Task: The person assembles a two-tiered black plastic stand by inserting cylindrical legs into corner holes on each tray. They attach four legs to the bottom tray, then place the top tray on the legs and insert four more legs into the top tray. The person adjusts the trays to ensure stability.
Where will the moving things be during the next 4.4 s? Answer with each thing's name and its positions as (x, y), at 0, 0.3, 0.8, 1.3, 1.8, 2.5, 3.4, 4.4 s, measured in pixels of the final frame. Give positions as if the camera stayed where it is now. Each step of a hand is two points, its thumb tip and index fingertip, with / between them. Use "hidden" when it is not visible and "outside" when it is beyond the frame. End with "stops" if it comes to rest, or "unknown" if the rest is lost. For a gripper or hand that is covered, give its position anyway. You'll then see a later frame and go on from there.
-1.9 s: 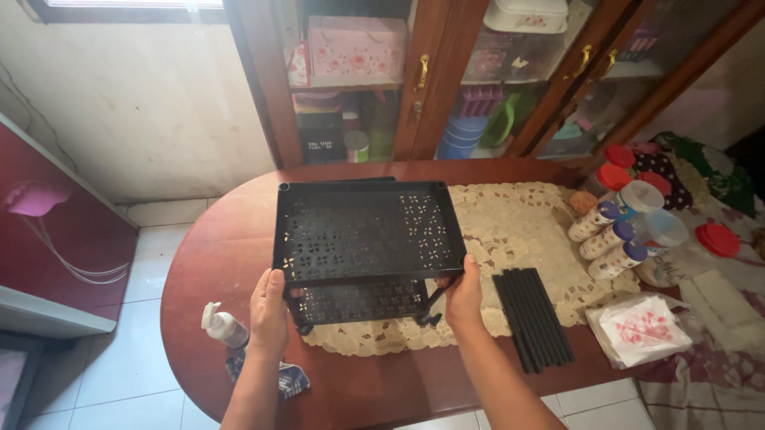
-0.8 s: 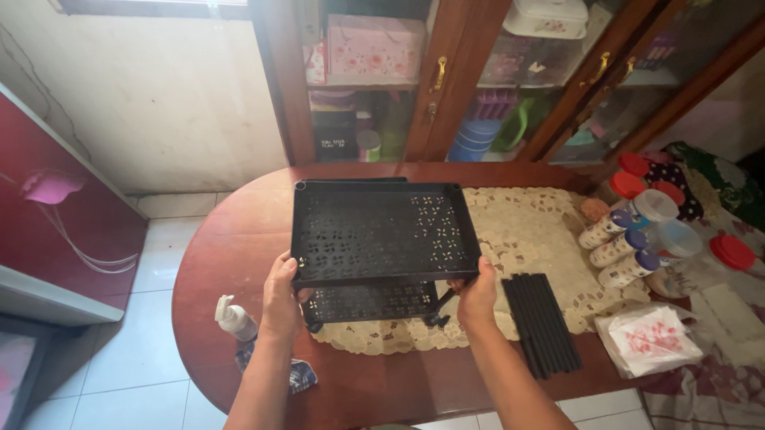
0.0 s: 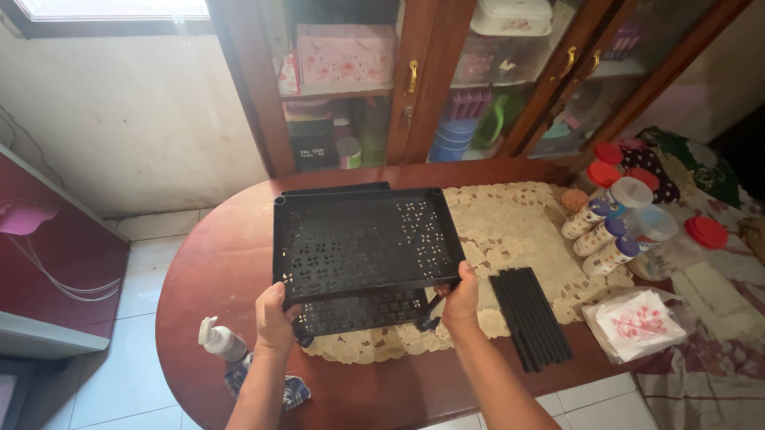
black two-tier plastic stand: (365, 258) (363, 258) (365, 252) (379, 245) (404, 241) (413, 240) (410, 237) (383, 258)
left hand: (276, 286)/(295, 284) (275, 287)/(291, 285) (272, 273)/(294, 278) (310, 238)/(329, 248) (376, 227)/(379, 235) (425, 235)/(420, 199) (426, 206)/(405, 188) (378, 149)/(376, 151)
right hand: (465, 260)/(448, 276) (464, 261)/(448, 274) (469, 247)/(445, 249) (442, 272)/(454, 256) (380, 276)/(373, 272) (429, 244)/(417, 235) (425, 223)/(421, 210) (397, 191)/(394, 203)

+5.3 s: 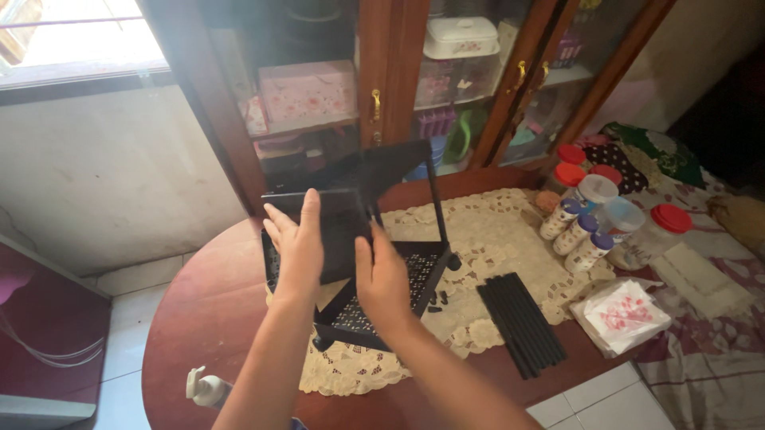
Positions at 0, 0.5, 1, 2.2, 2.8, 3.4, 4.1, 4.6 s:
black two-tier plastic stand: (362, 241) (359, 240) (363, 255) (355, 274) stops
left hand: (311, 193)/(266, 205) (313, 234)/(287, 217) (290, 251)/(278, 212) (265, 299)/(293, 289) (269, 309)/(290, 315) (269, 311)/(290, 317) (255, 228)/(269, 224) (267, 230)/(290, 230)
right hand: (360, 241)/(364, 222) (336, 290)/(344, 266) (412, 281)/(406, 287) (459, 274)/(433, 271) (457, 272)/(438, 279) (456, 273)/(437, 280) (436, 196)/(413, 201) (422, 204)/(402, 222)

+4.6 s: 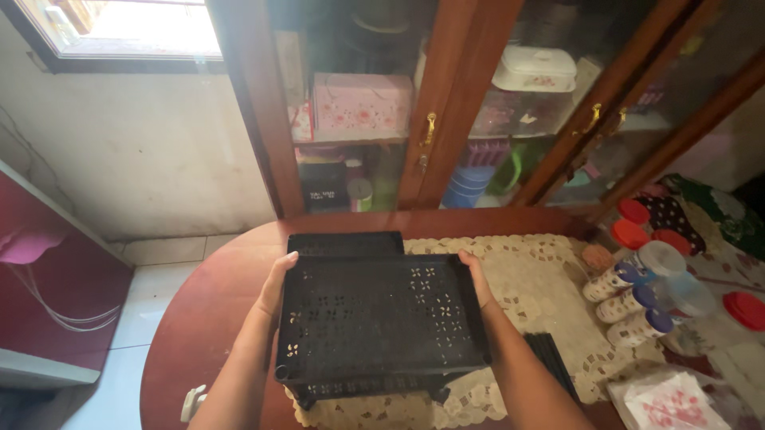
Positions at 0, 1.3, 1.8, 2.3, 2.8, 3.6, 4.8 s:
black two-tier plastic stand: (380, 320) (382, 322) (380, 328) (379, 331) (376, 334) (378, 334) (390, 359)
black cylindrical leg: hidden hidden hidden hidden hidden (517, 391) (569, 315)
left hand: (291, 257)/(315, 260) (262, 355)/(282, 332) (274, 352)/(298, 349) (273, 355)/(293, 356) (253, 373)/(294, 366) (321, 425)/(270, 369) (502, 398)/(501, 367)
right hand: (462, 251)/(437, 267) (507, 341)/(471, 328) (494, 343)/(468, 346) (491, 340)/(470, 349) (509, 384)/(508, 382) outside (518, 370)/(528, 346)

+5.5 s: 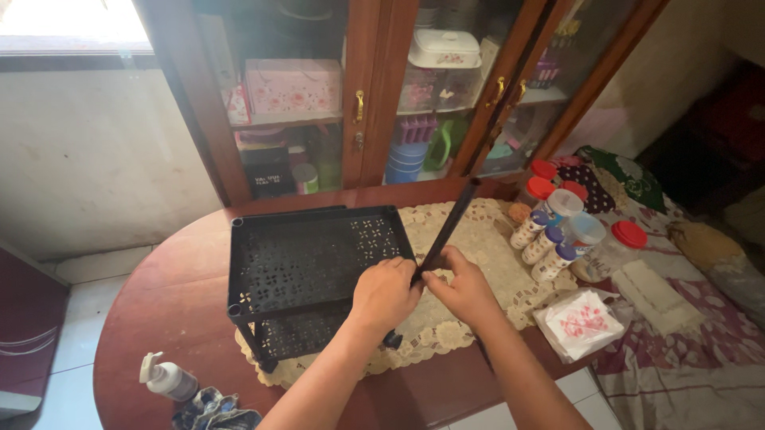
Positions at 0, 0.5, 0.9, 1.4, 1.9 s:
black cylindrical leg: (448, 229) (441, 232) (444, 234) (444, 241) (446, 245)
right hand: (427, 276)/(431, 257) (453, 194)/(445, 180) (463, 199)/(459, 189) (467, 220)/(460, 217) (468, 233)/(461, 224)

